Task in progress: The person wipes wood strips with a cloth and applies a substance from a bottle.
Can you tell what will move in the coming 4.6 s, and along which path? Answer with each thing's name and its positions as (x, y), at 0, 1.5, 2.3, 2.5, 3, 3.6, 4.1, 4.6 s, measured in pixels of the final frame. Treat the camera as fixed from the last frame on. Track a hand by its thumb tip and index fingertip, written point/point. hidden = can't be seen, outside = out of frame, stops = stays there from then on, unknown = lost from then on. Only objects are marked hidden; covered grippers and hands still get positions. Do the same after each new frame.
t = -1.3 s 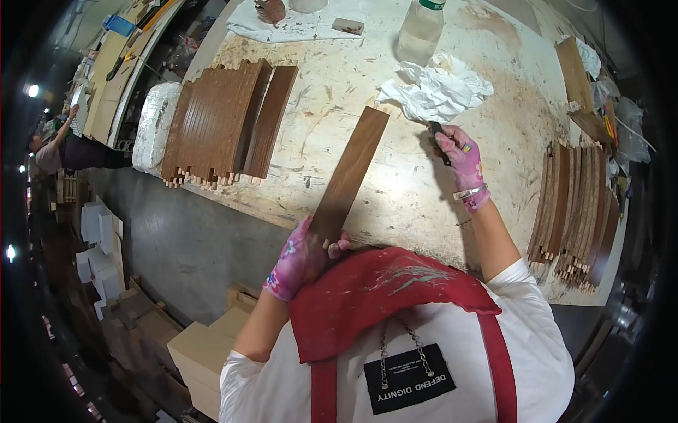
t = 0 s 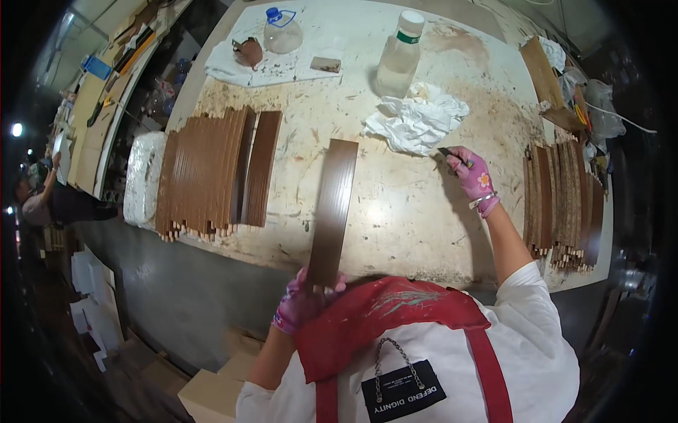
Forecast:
brown wood strip: (333, 211) (324, 186) (325, 185) (332, 181) stops
crumpled white cloth: (417, 121) (366, 112) (397, 200) (415, 190) (413, 167) (394, 220) (371, 190) (427, 159)
small dark metal blade: (453, 157) (457, 175) stops
left hand: (319, 273)/(334, 273) (319, 231)/(279, 205) (294, 233)/(281, 199) (313, 230)/(315, 191) (345, 129)/(357, 146) (310, 137)/(327, 104) (352, 153)/(374, 150) (336, 99)/(336, 65)
right hand: (449, 157)/(445, 154) (332, 139)/(329, 129) (399, 193)/(380, 191) (394, 216)/(390, 179) (483, 222)/(477, 207) (454, 208)/(447, 203) (404, 188)/(403, 177) (453, 159)/(431, 136)

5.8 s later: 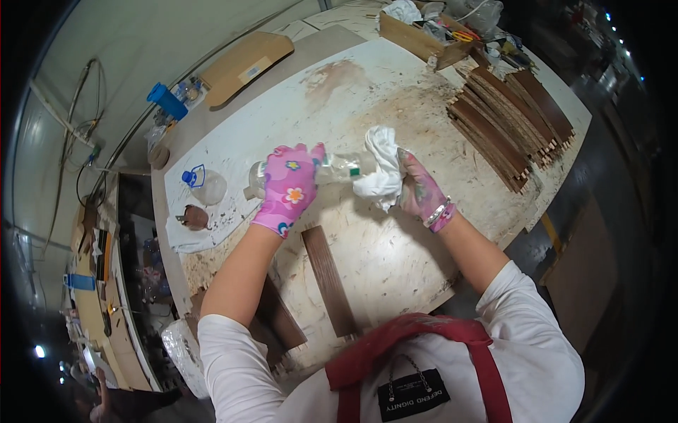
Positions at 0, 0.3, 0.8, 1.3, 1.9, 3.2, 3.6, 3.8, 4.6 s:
crumpled white cloth: (381, 169) (390, 181) (386, 188) (376, 192) (409, 205) (377, 321) (363, 308) (413, 313) (427, 227)
clear bottle with white cap and green label: (312, 172) (308, 181) (296, 171) (308, 180) (318, 153) stops
left hand: (305, 180)/(314, 146) (303, 181)/(322, 154) (293, 168)/(313, 150) (298, 185)/(315, 159) (311, 171)/(295, 146) (343, 227)/(345, 206) (340, 225)/(340, 204) (341, 226)/(340, 207) (369, 258)/(374, 244)
right hand: (395, 152)/(379, 148) (397, 165)/(382, 163) (395, 176)/(381, 171) (387, 172)/(369, 171) (427, 192)/(410, 188) (391, 332)/(378, 325) (381, 317)/(370, 302) (416, 315)/(409, 300) (414, 236)/(416, 215)

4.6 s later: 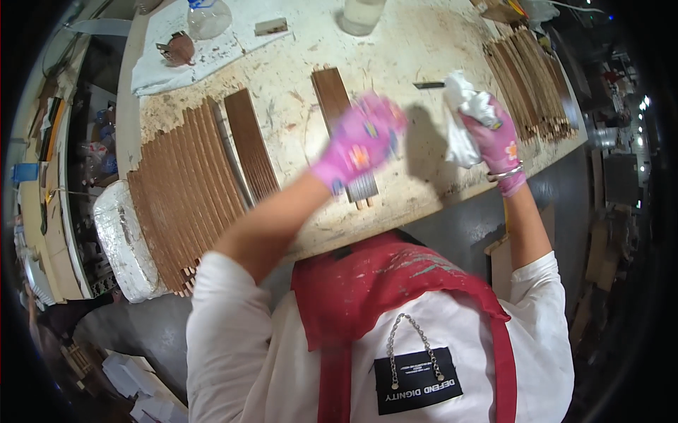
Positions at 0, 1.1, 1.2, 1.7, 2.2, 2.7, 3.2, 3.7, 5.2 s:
brown wood strip: (339, 122) (338, 126) (348, 134) (387, 103) (410, 121) (425, 127) (466, 76) (514, 81) (513, 88)
crumpled white cloth: (466, 116) (372, 173) (377, 172) (391, 175) (439, 144) (432, 67) (456, 182) (443, 178) (410, 142)
left hand: (387, 131)/(396, 117) (338, 179)/(327, 143) (332, 169)/(313, 139) (385, 166)/(348, 134) (388, 145)/(374, 133) (414, 153)/(392, 125) (449, 104)/(439, 85) (506, 82)/(501, 82) (282, 202)/(241, 184)
right hand: (451, 119)/(455, 101) (365, 155)/(361, 151) (363, 157)/(356, 156) (378, 157)/(366, 154) (443, 126)/(432, 118) (439, 71)/(433, 50) (451, 176)/(441, 165) (449, 176)/(434, 159) (407, 131)/(393, 117)

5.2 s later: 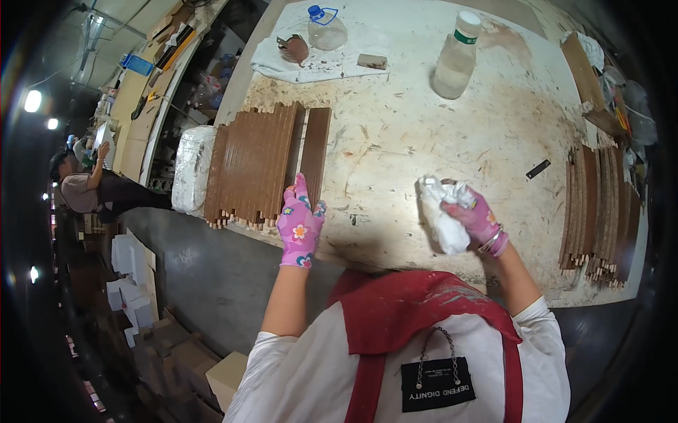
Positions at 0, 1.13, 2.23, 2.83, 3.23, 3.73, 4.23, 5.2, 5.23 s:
brown wood strip: (314, 157) (396, 204) (382, 173) (385, 189) (400, 179) (411, 198) (380, 183) stops
crumpled white cloth: (444, 213) (469, 163) (354, 211) (426, 137) (461, 193) (452, 223) (449, 215) (515, 210) (514, 206)
left hand: (322, 205)/(298, 175) (354, 237)/(341, 211) (331, 216)/(356, 211) (335, 204)/(364, 212) (320, 204)/(351, 218) (345, 220)/(369, 230) (321, 187)/(336, 196) (473, 211)/(491, 184) (479, 203)/(498, 176)
right hand: (444, 202)/(443, 184) (462, 159)/(466, 147) (365, 225)/(350, 201) (419, 135)/(425, 119) (456, 176)/(457, 172) (455, 209)/(457, 201) (532, 162)/(539, 167) (546, 169)/(550, 170) (548, 169)/(551, 169)

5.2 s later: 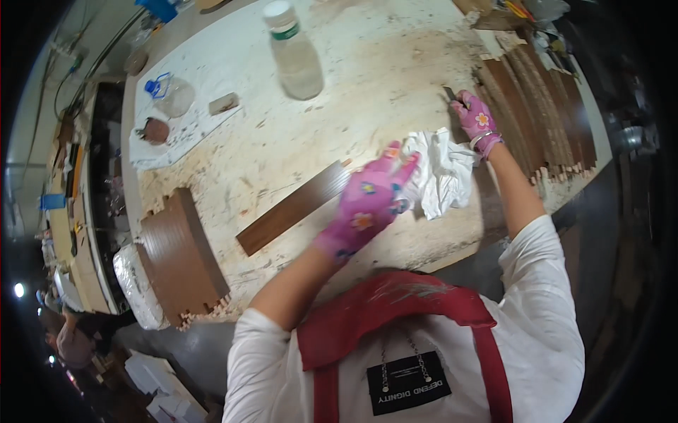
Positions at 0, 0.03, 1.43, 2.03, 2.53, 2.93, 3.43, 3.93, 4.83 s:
small dark metal blade: (451, 96) (452, 95) (364, 235) stops
left hand: (391, 199)/(396, 163) (392, 189)/(399, 152) (342, 195)/(333, 165) unknown
right hand: (453, 105)/(458, 102) (455, 104)/(459, 101) (374, 238)/(358, 228) (372, 236)/(356, 226) (368, 238)/(353, 229) (371, 236)/(354, 229) stops

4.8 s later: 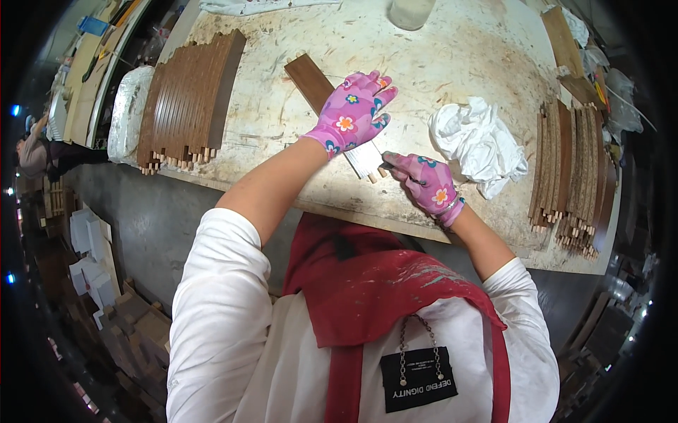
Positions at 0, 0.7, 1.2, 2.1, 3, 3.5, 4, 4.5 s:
brown wood strip: (331, 114) (331, 114) (331, 114) (335, 114) (336, 83) (338, 85) (339, 94) (328, 95)
small dark metal blade: (387, 165) (387, 162) (386, 163) (427, 125) (420, 131) stops
left hand: (383, 114)/(392, 89) (385, 113)/(393, 89) (382, 113)/(391, 90) (359, 126)/(370, 87) (305, 60)/(307, 45) outside outside outside
right hand: (397, 172)/(385, 157) (397, 170)/(387, 152) (398, 175)/(387, 152) (431, 135)/(429, 113) (322, 97)/(335, 76) (330, 89)/(332, 81) (331, 99)/(332, 91) (319, 97)/(320, 92)

